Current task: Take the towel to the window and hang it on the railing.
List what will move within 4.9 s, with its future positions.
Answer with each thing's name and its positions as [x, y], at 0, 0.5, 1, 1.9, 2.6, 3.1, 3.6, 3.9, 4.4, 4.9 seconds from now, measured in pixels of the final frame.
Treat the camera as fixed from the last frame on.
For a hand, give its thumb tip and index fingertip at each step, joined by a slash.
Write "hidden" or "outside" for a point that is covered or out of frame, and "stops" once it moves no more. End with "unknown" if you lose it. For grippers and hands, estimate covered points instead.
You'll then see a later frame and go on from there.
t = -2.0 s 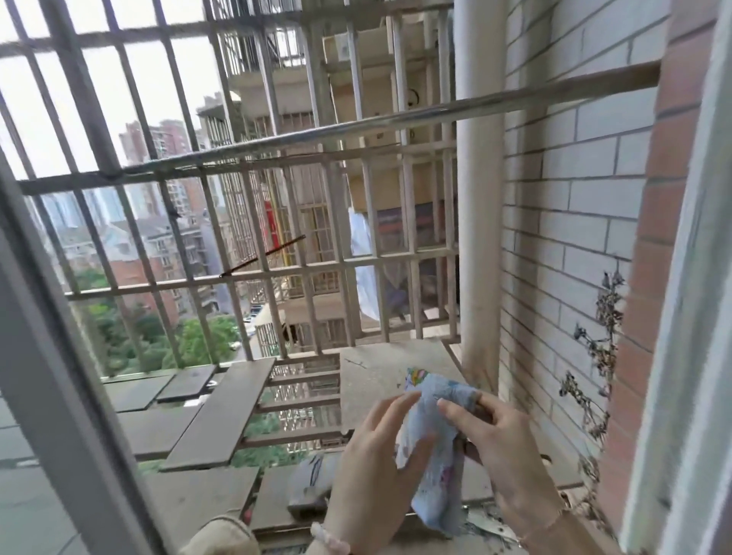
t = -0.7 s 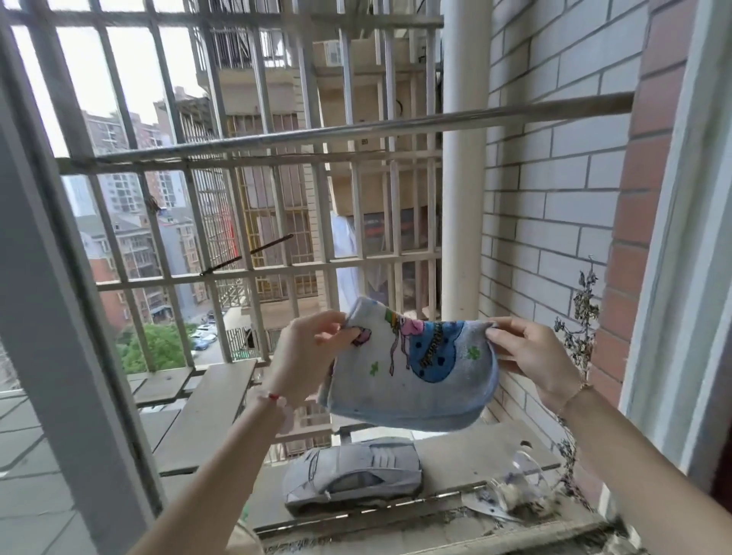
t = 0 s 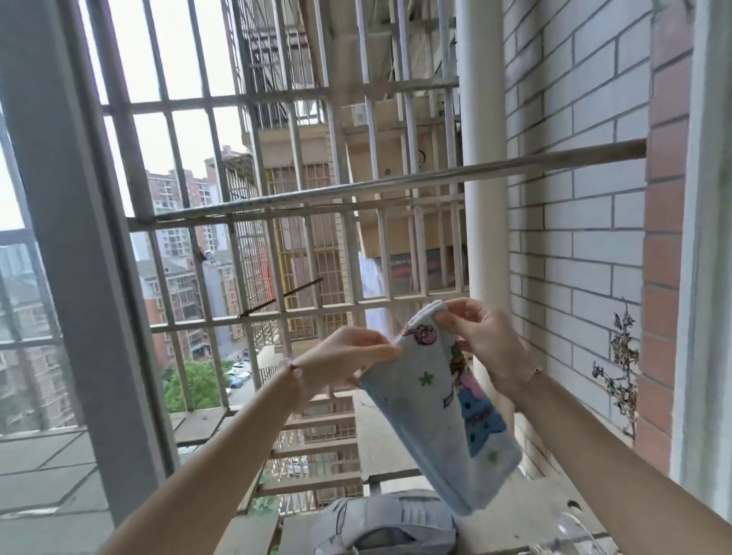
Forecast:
light blue cartoon-print towel: [444, 406] [388, 427] [433, 416] [437, 384] [443, 356] [419, 299] [400, 265] [394, 274] [428, 275] [415, 256]
left hand: [400, 353]/[399, 362] [411, 327]/[409, 333] [405, 337]/[410, 323] [362, 334]/[366, 326] [396, 351]/[394, 341] [387, 176]/[387, 167] [401, 146]/[394, 131] [380, 195]/[380, 184] [358, 261]/[360, 267] [340, 158]/[338, 155]
right hand: [432, 314]/[432, 312] [415, 332]/[420, 325] [406, 335]/[410, 321] [430, 272]/[430, 275] [463, 241]/[464, 243] [452, 198]/[455, 213] [399, 164]/[400, 162] [388, 160]/[391, 164] [432, 141]/[433, 149] [465, 117]/[473, 113]

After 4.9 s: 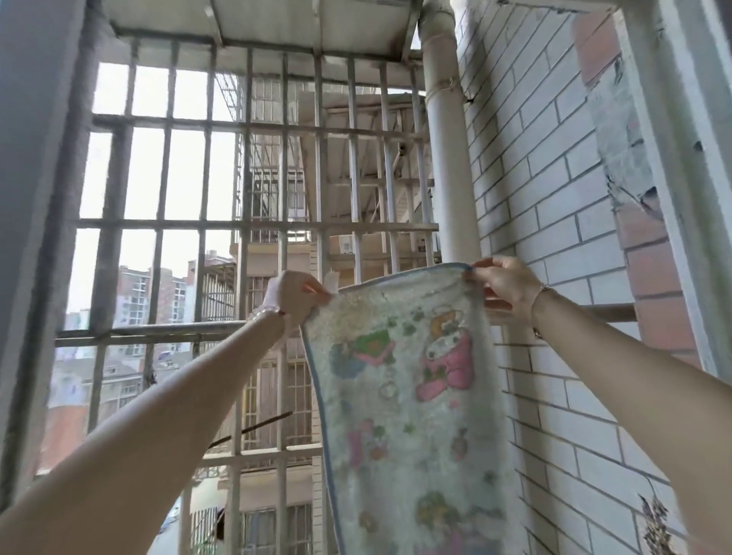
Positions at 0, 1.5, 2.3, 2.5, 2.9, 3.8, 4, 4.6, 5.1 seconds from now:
light blue cartoon-print towel: [409, 418] [433, 405] [425, 415] [420, 396] [408, 323] [412, 370] [412, 374] [411, 370] [414, 387]
left hand: [328, 297]/[327, 294] [335, 318]/[334, 308] [356, 374]/[355, 357] [349, 332]/[350, 312] [353, 279]/[351, 249] [349, 317]/[340, 306] [346, 322]/[334, 314] [339, 333]/[346, 327] [376, 446]/[371, 420]
right hand: [458, 271]/[464, 268] [492, 283]/[493, 284] [496, 352]/[495, 347] [491, 303]/[489, 296] [467, 260]/[471, 234] [478, 307]/[484, 293] [473, 308]/[486, 295] [477, 319]/[482, 304] [513, 456]/[516, 406]

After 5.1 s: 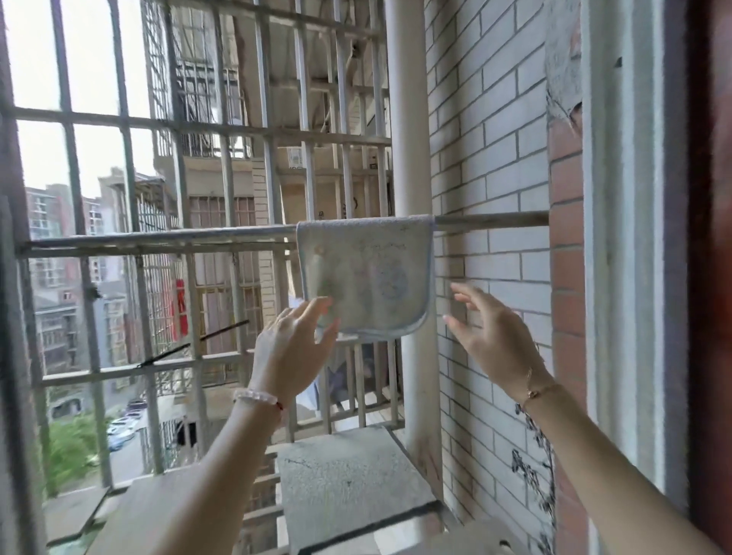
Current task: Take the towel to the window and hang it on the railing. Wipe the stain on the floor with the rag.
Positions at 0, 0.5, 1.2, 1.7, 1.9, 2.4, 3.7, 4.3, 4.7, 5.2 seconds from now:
left hand: [337, 320]/[332, 301] [368, 462]/[352, 432] outside outside unknown
right hand: [444, 318]/[450, 283] [457, 448]/[457, 401] outside/[613, 550] unknown

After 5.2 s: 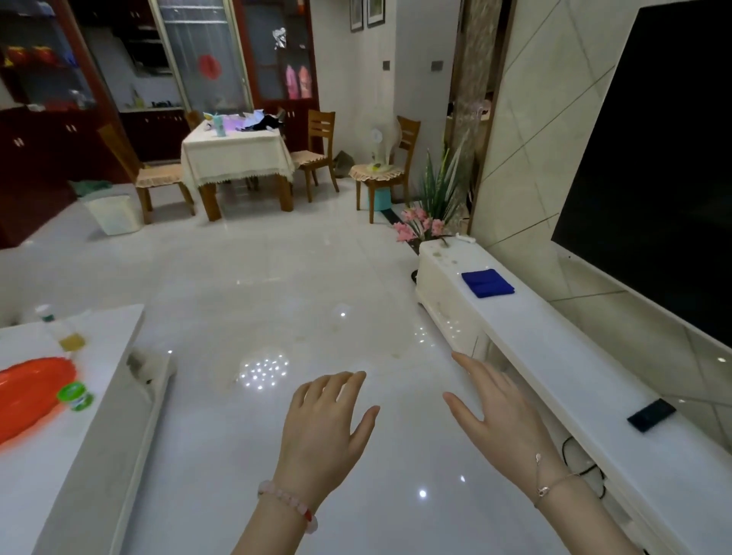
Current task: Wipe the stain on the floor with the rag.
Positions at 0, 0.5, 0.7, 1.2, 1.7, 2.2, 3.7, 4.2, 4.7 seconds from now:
dark blue rag: [487, 283] [487, 283] [487, 283] [487, 283] [487, 283] [487, 283] [487, 282] [487, 272] [493, 218]
left hand: [373, 407]/[362, 383] [391, 267]/[385, 261] [404, 239]/[398, 238] [441, 218]/[439, 219] [465, 204]/[466, 207] [472, 225]/[471, 230] [476, 273]/[476, 269] [473, 264]/[474, 259] [476, 215]/[475, 213]
right hand: [447, 394]/[451, 352] [428, 266]/[434, 248] [441, 242]/[447, 228] [471, 221]/[479, 212] [483, 208]/[493, 203] [492, 229]/[503, 228] [500, 283]/[507, 290] [500, 275]/[501, 278] [498, 222]/[498, 223]

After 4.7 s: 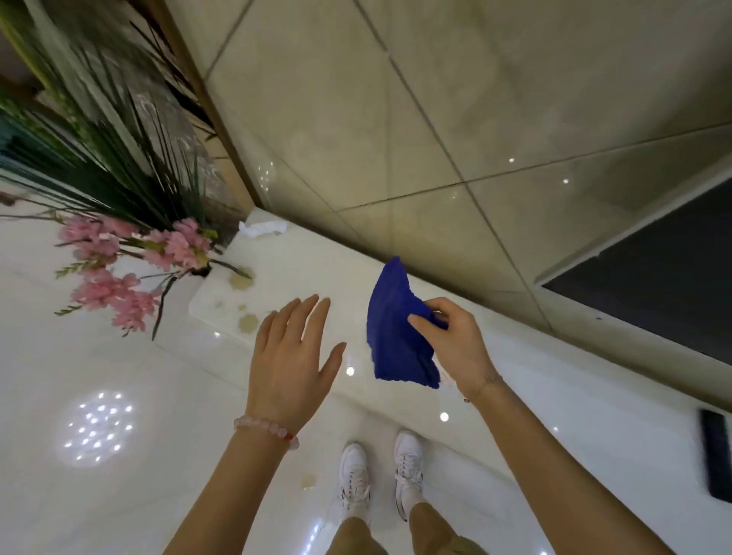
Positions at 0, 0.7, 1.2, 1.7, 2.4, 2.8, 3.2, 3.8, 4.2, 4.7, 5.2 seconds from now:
dark blue rag: [399, 326] outside outside outside outside outside [325, 487] [319, 481] [319, 474] stops
left hand: [342, 340]/[318, 307] outside/[277, 449] outside unknown
right hand: [412, 318]/[411, 316] [501, 432]/[495, 423] outside outside outside [320, 521]/[317, 519] [320, 471]/[316, 468] [313, 471]/[308, 465] [312, 463]/[307, 461] [311, 461]/[305, 450] [312, 462]/[306, 451]

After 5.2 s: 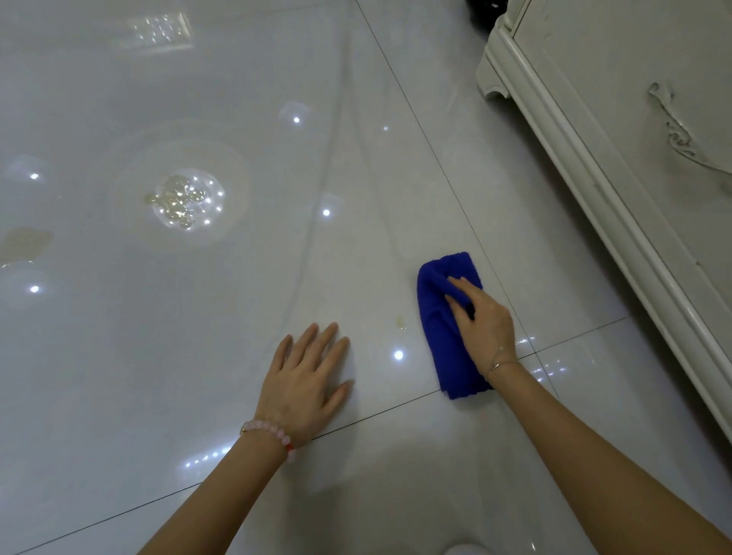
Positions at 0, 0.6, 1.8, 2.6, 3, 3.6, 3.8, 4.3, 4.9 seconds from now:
dark blue rag: [450, 325] [444, 332] [437, 336] hidden hidden outside outside [180, 142] [180, 159]
left hand: [345, 379]/[337, 344] [345, 376]/[336, 353] [310, 357]/[303, 330] unknown
right hand: [452, 300]/[451, 276] [440, 300]/[445, 289] [447, 280]/[440, 285] unknown

